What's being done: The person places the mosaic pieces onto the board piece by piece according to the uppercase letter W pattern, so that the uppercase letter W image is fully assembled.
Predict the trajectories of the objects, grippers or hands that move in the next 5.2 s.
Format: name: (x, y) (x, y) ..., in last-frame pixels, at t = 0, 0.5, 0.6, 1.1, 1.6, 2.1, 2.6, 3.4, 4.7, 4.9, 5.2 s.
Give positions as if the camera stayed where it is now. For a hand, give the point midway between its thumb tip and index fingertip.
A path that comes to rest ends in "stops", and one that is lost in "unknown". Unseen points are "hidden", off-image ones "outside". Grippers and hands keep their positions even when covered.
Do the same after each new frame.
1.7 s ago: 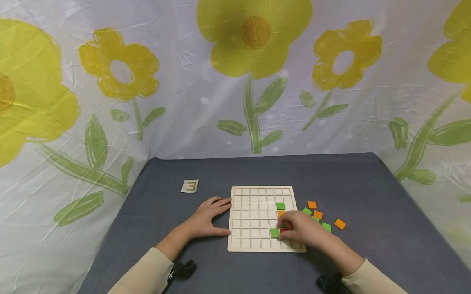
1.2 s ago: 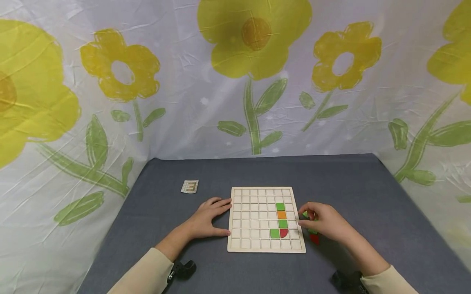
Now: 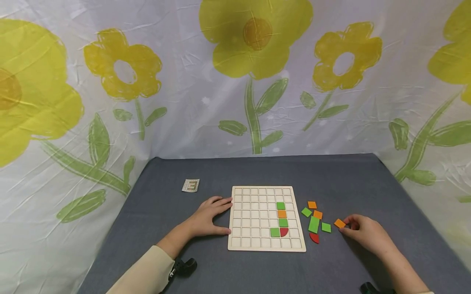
orange square tile: (340, 223) (338, 218) (336, 216) (309, 211) (283, 218) (266, 233) stops
right hand: (334, 226) (332, 220) (329, 219) (304, 213) (278, 219) (263, 232) (262, 233) (262, 231) (303, 214) stops

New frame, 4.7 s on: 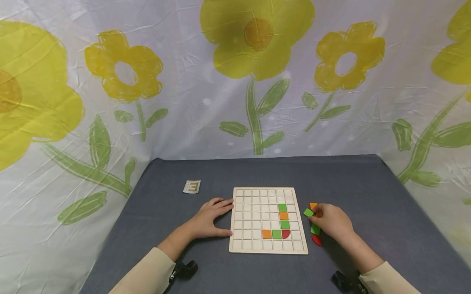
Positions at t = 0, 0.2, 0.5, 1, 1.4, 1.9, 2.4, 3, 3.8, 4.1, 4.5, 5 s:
green square tile: (308, 213) (308, 212) (307, 212) (289, 212) (271, 221) (266, 226) stops
right hand: (304, 215) (305, 215) (303, 213) (285, 214) (268, 222) (263, 225) (263, 223) (274, 218) (305, 207) stops

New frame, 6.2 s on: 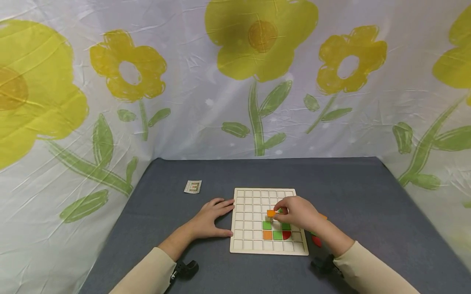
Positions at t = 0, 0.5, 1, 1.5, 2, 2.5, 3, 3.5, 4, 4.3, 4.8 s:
green square tile: (329, 231) (329, 231) (329, 231) (329, 231) (329, 231) (329, 231) (329, 231) (329, 231) (324, 225) (309, 219) (279, 223)
right hand: (268, 214) (263, 219) (262, 217) (265, 215) (283, 211) (305, 209) (322, 228) (323, 231) (318, 226) (305, 221) (275, 224)

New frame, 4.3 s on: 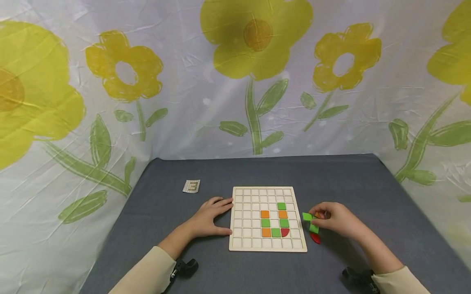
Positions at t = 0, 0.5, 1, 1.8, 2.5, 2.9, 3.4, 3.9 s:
green square tile: (307, 216) (277, 221) (256, 232) stops
right hand: (303, 218) (274, 221) (253, 231) (252, 235) (252, 232) (253, 230) (271, 223) (296, 221)

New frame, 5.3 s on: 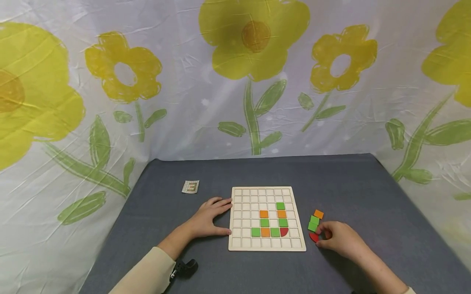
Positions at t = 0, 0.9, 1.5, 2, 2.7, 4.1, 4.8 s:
red quarter-circle tile: (313, 237) (288, 226) (261, 225) (247, 234) stops
right hand: (309, 238) (287, 227) (260, 226) (245, 236) (241, 234) (240, 232) (266, 227)

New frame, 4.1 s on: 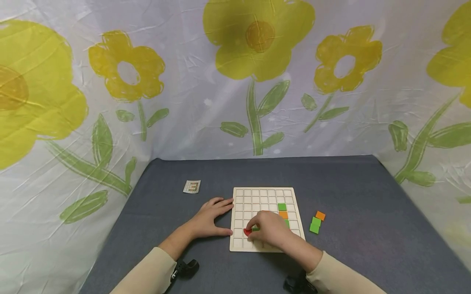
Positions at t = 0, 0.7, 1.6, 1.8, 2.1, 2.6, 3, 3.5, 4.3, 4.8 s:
green square tile: (314, 228) (314, 228) (314, 228) (314, 228) (314, 228) (313, 230) (311, 226) (289, 220) (256, 222) (249, 226)
right hand: (242, 232) (267, 228) (304, 226) (309, 227) (310, 228) (308, 232) (306, 228) (286, 221) (252, 220) (245, 226)

